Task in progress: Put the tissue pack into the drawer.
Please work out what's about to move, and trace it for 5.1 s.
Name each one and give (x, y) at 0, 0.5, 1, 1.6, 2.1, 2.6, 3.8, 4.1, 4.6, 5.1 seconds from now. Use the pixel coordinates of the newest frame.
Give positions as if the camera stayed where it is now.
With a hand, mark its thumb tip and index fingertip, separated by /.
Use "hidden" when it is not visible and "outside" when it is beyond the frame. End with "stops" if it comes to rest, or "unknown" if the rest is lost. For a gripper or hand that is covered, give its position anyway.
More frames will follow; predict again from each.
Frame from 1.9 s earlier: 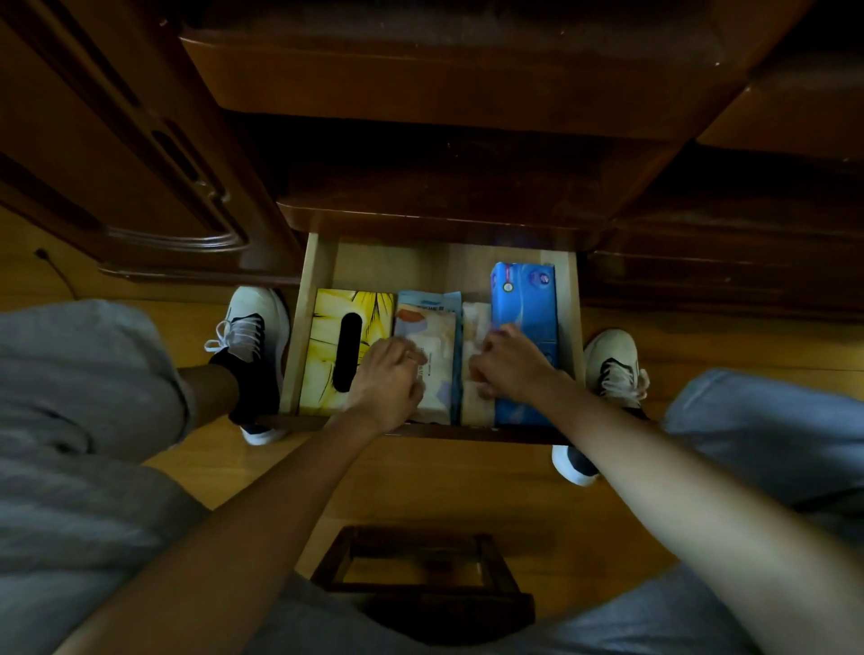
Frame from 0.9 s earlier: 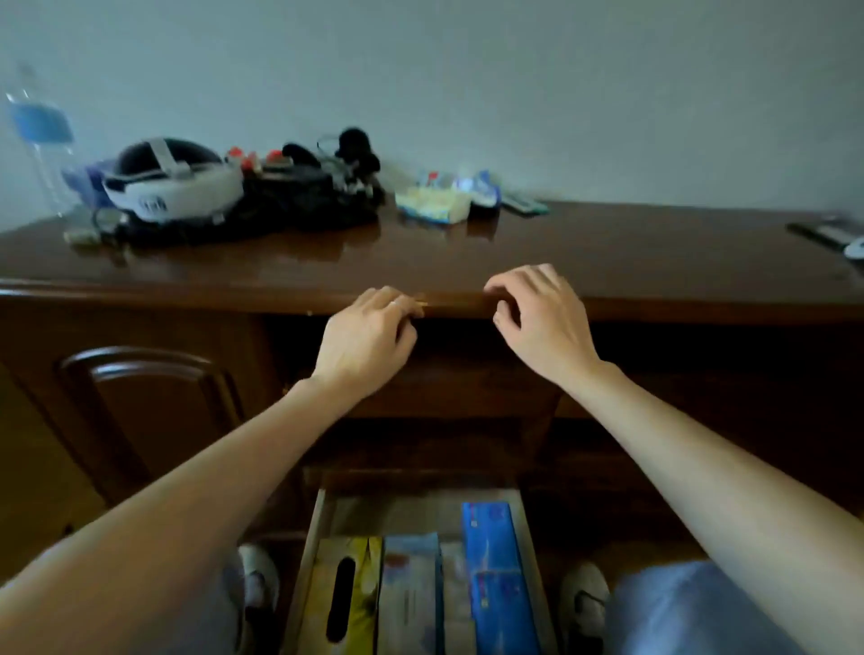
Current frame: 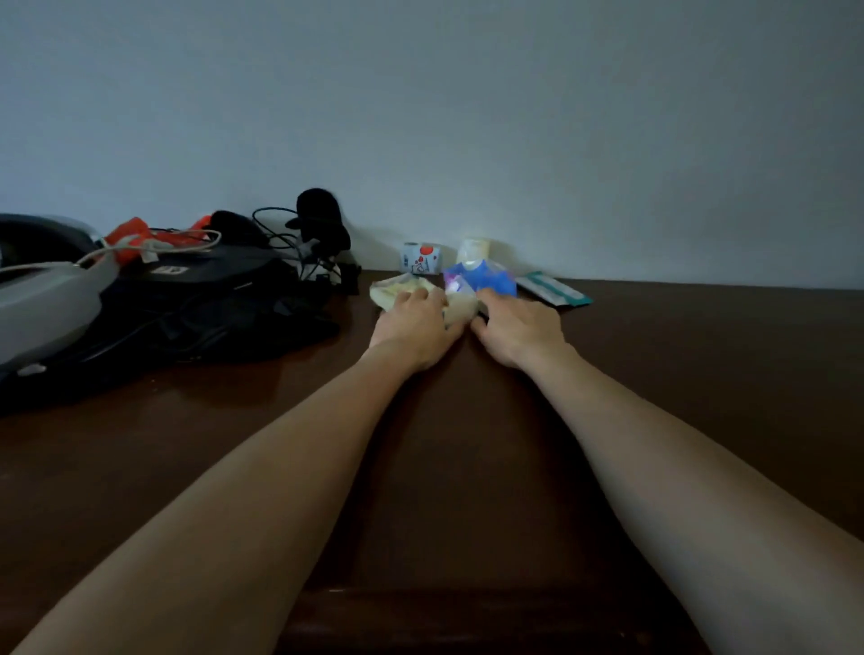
pale yellow soft tissue pack: (416, 297) (396, 427) outside outside outside outside outside outside outside outside
blue soft tissue pack: (479, 282) (484, 396) outside outside outside outside outside outside hidden hidden
left hand: (460, 320)/(438, 299) (507, 490)/(422, 425) outside outside outside outside outside outside outside outside
right hand: (473, 313)/(479, 299) (484, 430)/(522, 442) outside outside outside outside outside outside outside outside

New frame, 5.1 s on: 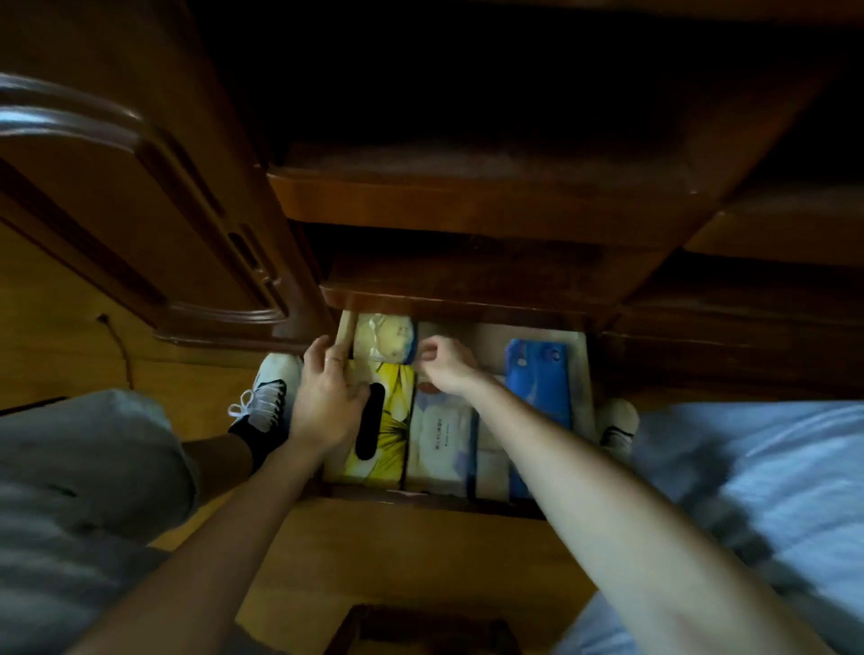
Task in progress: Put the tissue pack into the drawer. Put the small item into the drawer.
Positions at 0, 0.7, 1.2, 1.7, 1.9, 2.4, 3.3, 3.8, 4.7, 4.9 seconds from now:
small white pocket tissue pack with red and blue print: hidden outside outside outside outside outside (405, 366) (383, 390) (373, 410) (366, 415)
small cream pocket tissue pack: hidden outside outside outside outside outside (469, 343) (498, 387) (441, 408) (440, 411)
flat teal and white wet wipe packet: hidden outside outside outside outside outside (448, 405) (432, 391) (429, 447) (423, 442)
left hand: (363, 384)/(344, 342) outside outside outside outside outside (445, 360)/(440, 358) (410, 411)/(395, 392) (387, 417)/(382, 408) (378, 425)/(373, 418)
right hand: (418, 363)/(420, 348) outside outside outside outside outside (450, 354)/(472, 345) (460, 401)/(468, 397) (434, 423)/(453, 403) (426, 417)/(445, 408)

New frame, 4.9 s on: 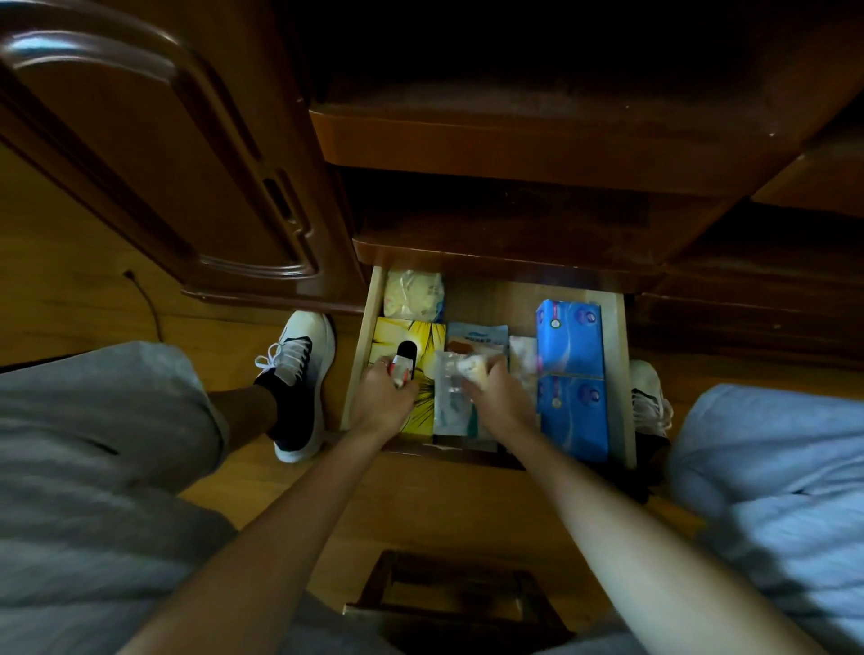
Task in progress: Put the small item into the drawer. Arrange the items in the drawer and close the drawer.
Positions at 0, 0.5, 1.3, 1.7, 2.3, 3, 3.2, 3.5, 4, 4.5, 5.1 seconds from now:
small white pocket tissue pack with red and blue print: (401, 370) (418, 376) (427, 386) (454, 371) (450, 373) (504, 369) (526, 335) (521, 342) (518, 347) (524, 338) (524, 338)
small cream pocket tissue pack: (473, 369) (468, 383) (548, 372) (545, 385) (520, 376) (522, 387) stops
left hand: (412, 381)/(407, 373) (417, 390)/(415, 361) (426, 353)/(422, 355) (472, 368)/(453, 354) (464, 375)/(451, 357) (447, 358)/(442, 346) (439, 385)/(438, 364) (433, 403)/(430, 366) (429, 401)/(421, 347) (420, 390)/(423, 347) (410, 364)/(416, 343)
right hand: (459, 375)/(478, 366) (453, 394)/(470, 371) (530, 366)/(542, 365) (538, 384)/(549, 363) (510, 385)/(511, 356) (503, 361)/(505, 346) (532, 328)/(530, 314) (540, 346)/(533, 314) (520, 347)/(513, 325) (448, 305)/(456, 301) (411, 304)/(423, 306)

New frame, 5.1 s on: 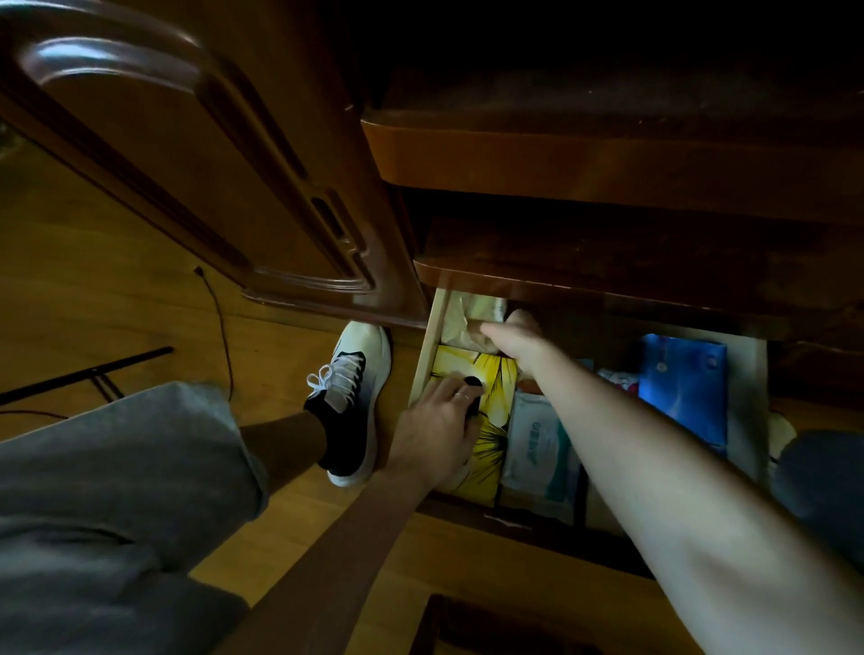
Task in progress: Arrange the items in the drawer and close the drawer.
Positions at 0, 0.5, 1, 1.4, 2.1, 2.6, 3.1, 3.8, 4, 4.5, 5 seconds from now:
pale yellow soft tissue pack: (473, 321) (574, 346) (573, 405) (664, 385) (543, 381) (520, 332) (509, 322) (499, 326) (493, 324) (496, 324) (509, 356)
blue soft tissue pack: hidden (533, 337) (507, 385) (595, 335) (474, 353) (470, 325) (470, 332) (496, 311) (505, 304) hidden hidden
left hand: (474, 412)/(482, 385) (486, 371)/(486, 355) (553, 383)/(500, 329) (536, 352)/(520, 340) (516, 366)/(485, 355) (448, 348)/(438, 325) (443, 363)/(427, 334) (483, 356)/(463, 345) (498, 351)/(466, 342) (508, 353)/(468, 350) (512, 478)/(502, 413)
right hand: (478, 327)/(491, 329) (585, 324)/(580, 337) (560, 393)/(582, 365) (672, 347)/(702, 307) (577, 397)/(573, 386) (545, 315)/(557, 322) (534, 315)/(550, 322) (529, 320)/(525, 332) (508, 328)/(513, 325) (518, 331)/(531, 307) (571, 411)/(587, 363)

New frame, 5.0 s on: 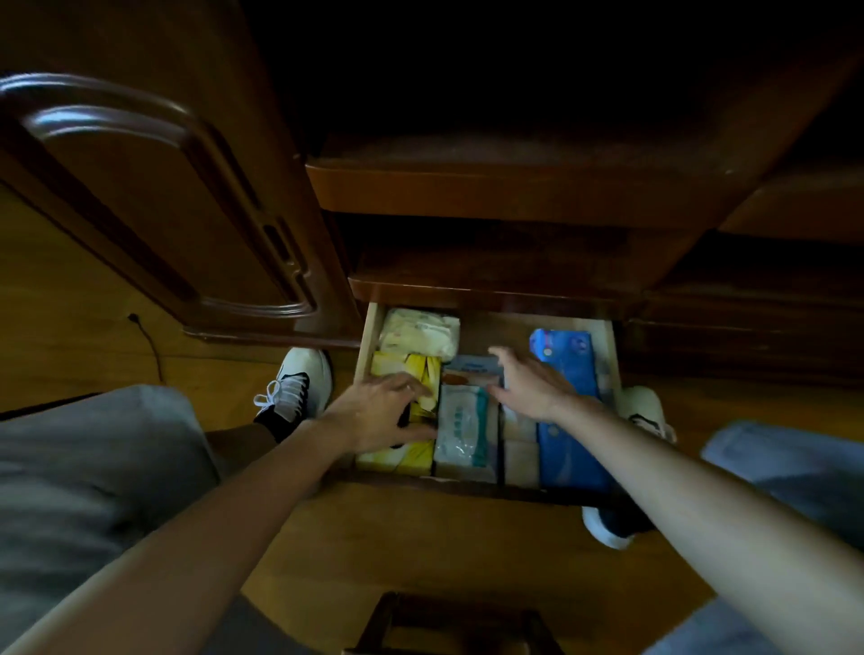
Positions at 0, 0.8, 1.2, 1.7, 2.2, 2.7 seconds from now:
wooden drawer: (486, 402) (486, 379) (484, 355) (489, 335) (487, 335) (481, 318)
left hand: (437, 429)/(428, 390) (415, 452)/(410, 432) (418, 414)/(421, 394) (396, 373)/(379, 381) (396, 339)/(402, 339) (371, 281)/(391, 305)
right hand: (481, 383)/(491, 349) (578, 467)/(567, 444) (568, 434)/(563, 414) (608, 385)/(641, 387) (572, 371)/(585, 366) (551, 345)/(586, 325)

